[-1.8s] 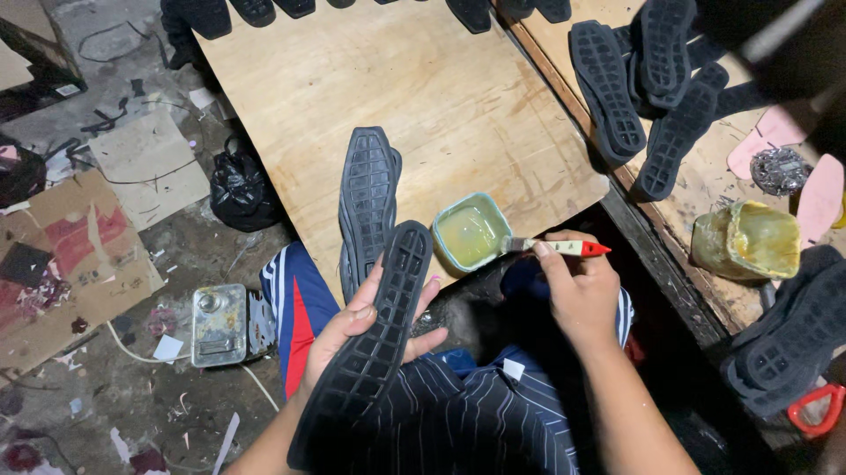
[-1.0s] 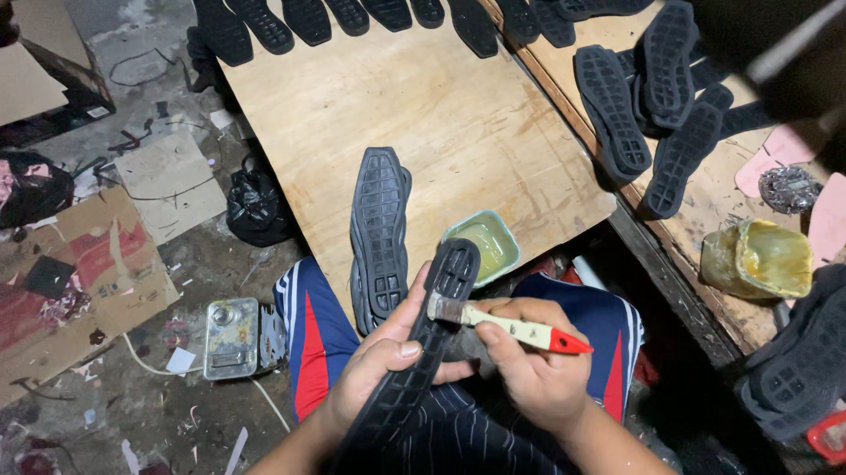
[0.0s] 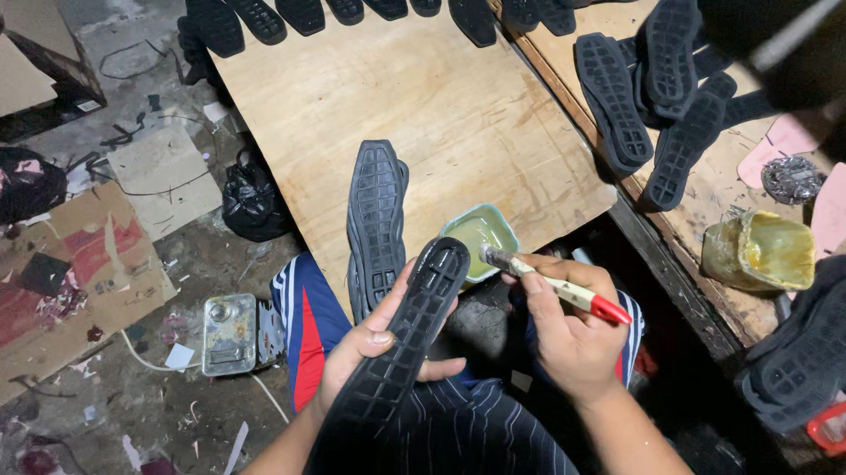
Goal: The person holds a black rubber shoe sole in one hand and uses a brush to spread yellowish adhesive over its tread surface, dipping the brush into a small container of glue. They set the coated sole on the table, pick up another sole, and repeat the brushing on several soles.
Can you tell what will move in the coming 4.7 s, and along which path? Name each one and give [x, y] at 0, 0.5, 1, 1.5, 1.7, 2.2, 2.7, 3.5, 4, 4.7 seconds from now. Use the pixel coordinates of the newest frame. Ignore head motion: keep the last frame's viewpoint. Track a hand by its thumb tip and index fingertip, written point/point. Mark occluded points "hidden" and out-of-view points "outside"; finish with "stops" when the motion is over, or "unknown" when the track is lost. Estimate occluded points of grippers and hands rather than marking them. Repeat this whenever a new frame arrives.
black rubber shoe sole: [394, 354] [392, 357] [395, 348] [382, 255] [385, 240] [377, 234] [377, 234] [377, 234] [377, 234] [388, 239]
cream brush with red tip: [554, 285] [533, 280] [507, 233] [550, 227] [552, 234] [554, 238] [556, 263] [526, 254] [634, 264] [547, 280]
small light-green glue container: [480, 240] [480, 240] [480, 240] [480, 240] [480, 240] [483, 242] [498, 250] [505, 249] [493, 230] [492, 231]
left hand: [390, 337]/[422, 262] [387, 341]/[423, 269] [395, 329]/[424, 276] [375, 251]/[386, 223] [383, 235]/[379, 200] [469, 303]/[452, 213] [465, 272]/[486, 220] [476, 261]/[494, 224] [451, 260]/[472, 187] [395, 261]/[356, 232]
right hand: [530, 283]/[540, 273] [512, 285]/[520, 270] [498, 246]/[501, 235] [543, 224]/[540, 216] [547, 230]/[542, 225] [559, 231]/[550, 230] [548, 261]/[547, 252] [513, 266]/[511, 269] [650, 263]/[632, 258] [540, 282]/[533, 271]

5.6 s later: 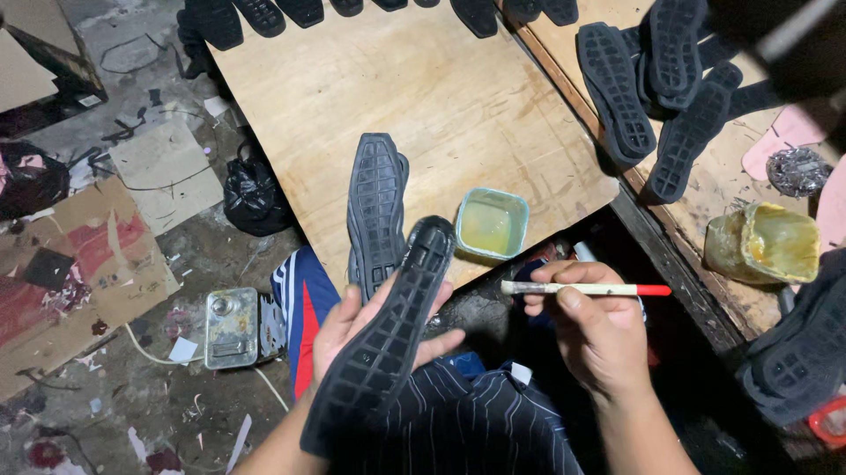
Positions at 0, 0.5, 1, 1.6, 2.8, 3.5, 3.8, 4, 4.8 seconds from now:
black rubber shoe sole: [387, 338] [404, 342] [406, 343] [418, 321] [422, 264] [422, 309] [428, 308] [426, 310] [421, 316]
cream brush with red tip: [584, 289] [539, 320] [525, 328] [525, 329] [503, 359] [508, 329] [498, 314] [499, 329] [542, 281]
left hand: [352, 289]/[419, 267] [372, 351]/[435, 260] [383, 341]/[443, 269] [373, 342]/[444, 260] [379, 275]/[429, 200] [375, 323]/[448, 248] [388, 318]/[454, 243] [387, 324]/[456, 248] [361, 331]/[450, 261]
right hand: [569, 294]/[562, 279] [509, 323]/[511, 307] [496, 336]/[492, 323] [494, 335]/[491, 321] [470, 363]/[474, 342] [475, 321]/[476, 303] [474, 302]/[474, 281] [460, 320]/[460, 303] [505, 285]/[509, 263]

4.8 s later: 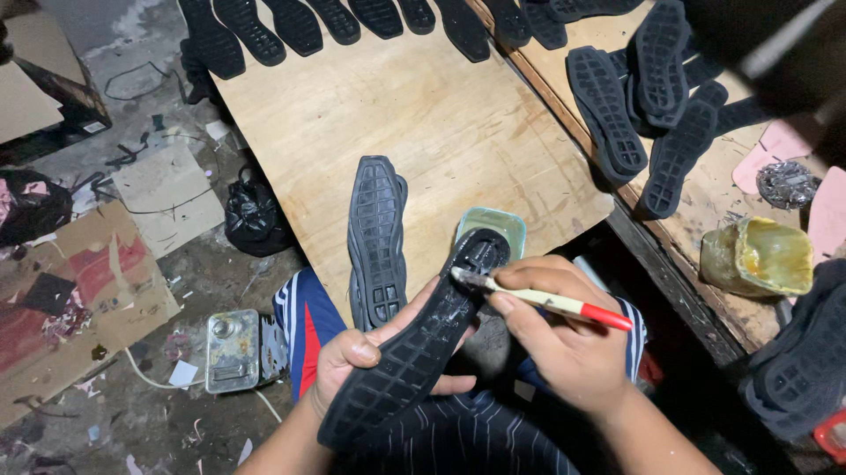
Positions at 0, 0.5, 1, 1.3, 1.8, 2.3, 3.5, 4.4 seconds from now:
black rubber shoe sole: [423, 338] [386, 322] [376, 313] [389, 294] [423, 273] [433, 249] [433, 237] [388, 259]
cream brush with red tip: [541, 300] [555, 231] [515, 241] [543, 274] [526, 309] [517, 330] [523, 387] [548, 257]
left hand: [363, 354]/[450, 281] [343, 335]/[405, 269] [342, 322]/[384, 263] [346, 309]/[406, 248] [386, 284]/[442, 223] [386, 266]/[435, 195] [390, 235]/[447, 189] [350, 251]/[379, 204]
right hand: [505, 304]/[508, 282] [538, 233]/[534, 223] [503, 246]/[510, 234] [527, 273]/[519, 271] [503, 321]/[506, 300] [491, 336]/[495, 319] [498, 396]/[496, 380] [538, 262]/[545, 247]

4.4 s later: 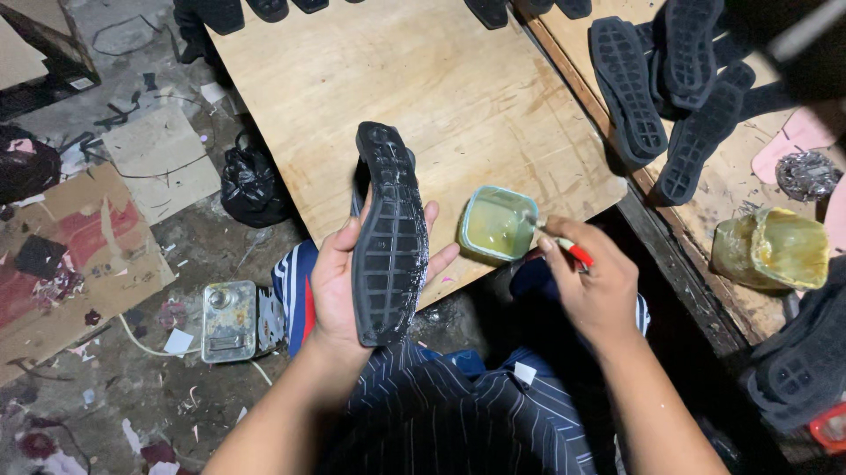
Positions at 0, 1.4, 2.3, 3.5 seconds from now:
black rubber shoe sole: [393, 235] [441, 218] [461, 245] [446, 269]
cream brush with red tip: [558, 240] [544, 345] [538, 299] [518, 302]
left hand: [354, 225]/[385, 177] [409, 202]/[423, 153] [414, 231]/[449, 186] [417, 246]/[459, 208]
right hand: [547, 244]/[556, 229] [520, 352]/[530, 331] [519, 303]/[527, 282] [500, 304]/[511, 289]

